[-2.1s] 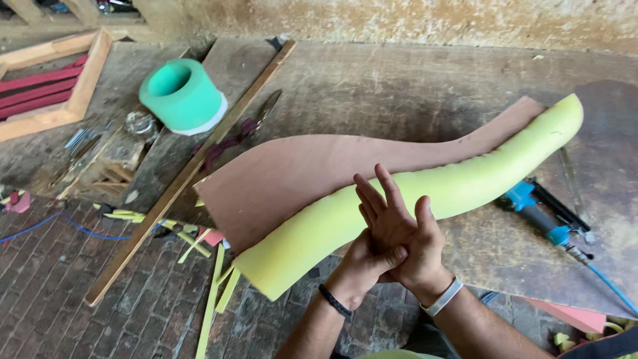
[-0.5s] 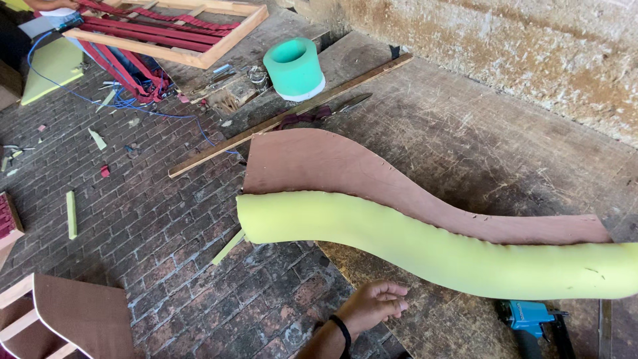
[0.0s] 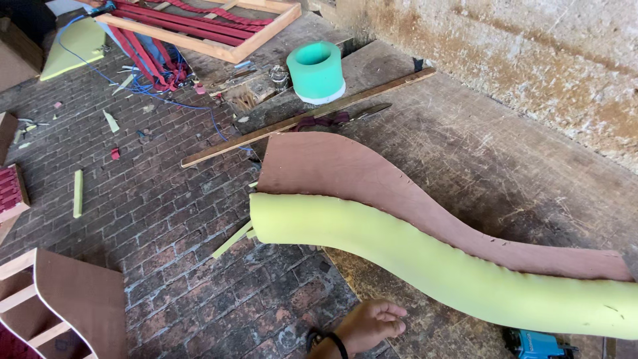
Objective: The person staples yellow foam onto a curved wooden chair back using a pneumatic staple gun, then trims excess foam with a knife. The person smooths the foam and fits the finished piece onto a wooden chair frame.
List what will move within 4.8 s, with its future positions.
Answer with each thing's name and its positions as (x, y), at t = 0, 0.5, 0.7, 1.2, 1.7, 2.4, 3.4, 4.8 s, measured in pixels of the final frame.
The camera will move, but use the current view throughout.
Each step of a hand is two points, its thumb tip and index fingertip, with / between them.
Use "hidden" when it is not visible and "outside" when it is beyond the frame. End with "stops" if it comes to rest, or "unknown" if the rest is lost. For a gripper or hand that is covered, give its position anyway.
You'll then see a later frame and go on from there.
long flat metal blade: (609, 349) (499, 242) (466, 211) (264, 211) (259, 220) (245, 210) (265, 236) (340, 256)
tiny yellow foam scrap: hidden hidden hidden hidden hidden hidden (260, 228) (308, 285)
left hand: (400, 327)/(400, 317) (330, 284)/(334, 282) (286, 246)/(292, 247) (275, 216)/(279, 219) (287, 224)/(290, 228) (289, 223)/(292, 226) (261, 231)/(258, 229) (294, 308)/(303, 289)

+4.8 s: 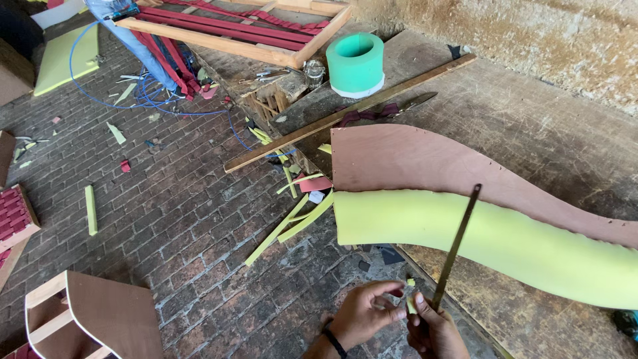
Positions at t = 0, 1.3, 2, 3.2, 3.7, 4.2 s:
curved plywood chair piece with yellow foam: (493, 209) (493, 209) (481, 194) (465, 195) (413, 184) (410, 182)
long flat metal blade: (456, 249) (561, 179) hidden (561, 228) (434, 196) (384, 236)
left hand: (403, 309)/(404, 288) (422, 283)/(415, 278) (422, 228)/(419, 220) (373, 288)/(382, 291) (302, 273)/(327, 273) (287, 282)/(302, 281)
right hand: (419, 296)/(412, 306) (529, 226)/(522, 223) (542, 190)/(534, 192) (503, 254)/(489, 246) (395, 257)/(388, 243) (399, 291)/(401, 294)

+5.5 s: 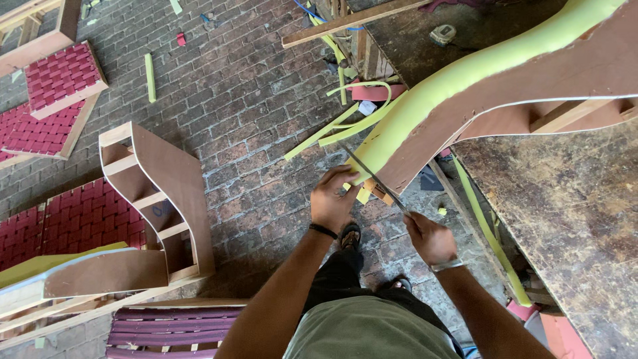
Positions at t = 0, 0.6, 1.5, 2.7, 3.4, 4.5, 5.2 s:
long flat metal blade: (377, 181) (384, 190) (375, 187) (392, 207) (401, 215) (350, 199) (368, 91)
short yellow foam strip: (359, 191) (358, 189) (353, 187) (336, 181) (333, 187) (248, 202) (382, 231)
left hand: (359, 184)/(356, 176) (358, 182)/(352, 174) (342, 181)/(333, 175) (298, 170)/(293, 169) (282, 173)/(278, 175) (219, 188)/(219, 177) (282, 145)/(287, 145)
right hand: (402, 214)/(404, 213) (405, 216)/(406, 214) (408, 220)/(409, 219) (408, 222)/(416, 231) (414, 230)/(421, 234) (392, 235)/(388, 232) (369, 159)/(370, 157)

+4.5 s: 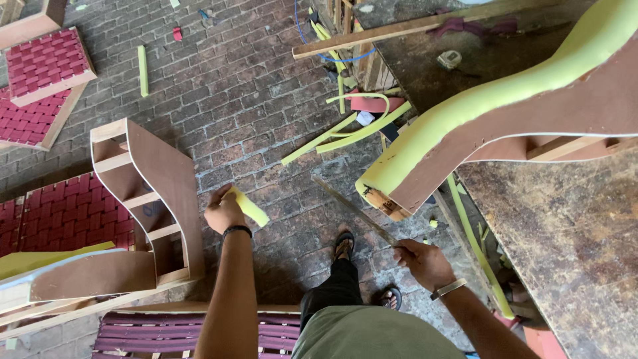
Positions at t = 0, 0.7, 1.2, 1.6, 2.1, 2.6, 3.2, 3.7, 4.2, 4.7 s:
curved plywood chair piece with yellow foam: (558, 98) (558, 98) (551, 122) (572, 112) (554, 76) (524, 77) (539, 91) (548, 83) stops
long flat metal blade: (357, 212) (381, 111) (484, 178) (450, 163) (455, 102) (491, 123) (635, 55) (618, 68) (621, 78) (622, 90)
short yellow foam strip: (247, 206) (378, 237) stops
left hand: (229, 196)/(229, 185) (291, 156)/(294, 155) (381, 182)/(389, 200) (385, 183)/(407, 203) (372, 138)/(397, 155) (367, 83)/(372, 99) (563, 46)/(538, 59) (559, 53)/(548, 41) (591, 54)/(588, 33) (609, 49)/(614, 21)
right hand: (396, 249)/(392, 246) (379, 176)/(379, 174) (435, 222)/(445, 225) (423, 215)/(435, 215) (413, 162)/(421, 161) (442, 159)/(447, 165) (586, 102)/(593, 104) (571, 108)/(576, 110) (577, 115)/(580, 117) (575, 120)/(579, 123)

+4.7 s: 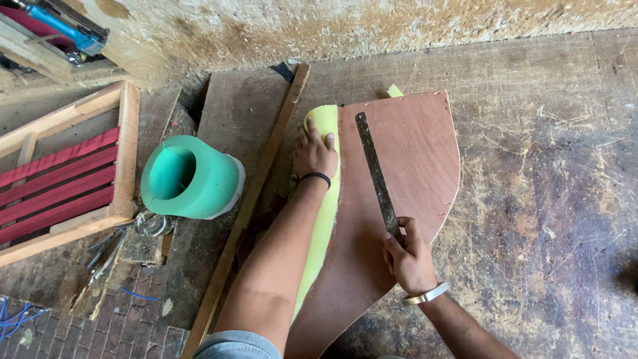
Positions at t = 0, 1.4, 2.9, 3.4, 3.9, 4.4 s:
long flat metal blade: (379, 179) (376, 169) (355, 150) (327, 143) (216, 251) (205, 269)
left hand: (332, 137)/(309, 119) (339, 162)/(315, 137) (266, 260)/(266, 256) outside outside outside
right hand: (388, 234)/(391, 228) (387, 229)/(390, 221) (373, 200)/(378, 191) (355, 192)/(360, 185) (252, 289)/(247, 285) outside

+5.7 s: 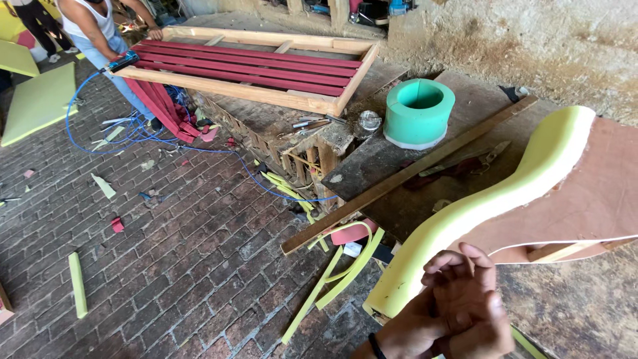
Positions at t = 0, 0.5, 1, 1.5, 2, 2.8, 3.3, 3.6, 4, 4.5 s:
left hand: (464, 319)/(463, 279) (477, 324)/(479, 293) (482, 337)/(485, 299) (480, 325)/(476, 289) (459, 316)/(456, 288) (450, 311)/(448, 288) (461, 324)/(456, 289) (465, 326)/(460, 292) (497, 314)/(490, 292) (532, 273)/(517, 251)
right hand: (496, 292)/(460, 245) (509, 303)/(483, 259) (548, 277)/(477, 256) (511, 306)/(460, 274) (512, 255)/(452, 256) (494, 256)/(442, 268) (506, 264)/(442, 278) (517, 263)/(460, 276) (522, 275)/(470, 278) (629, 225)/(624, 225)

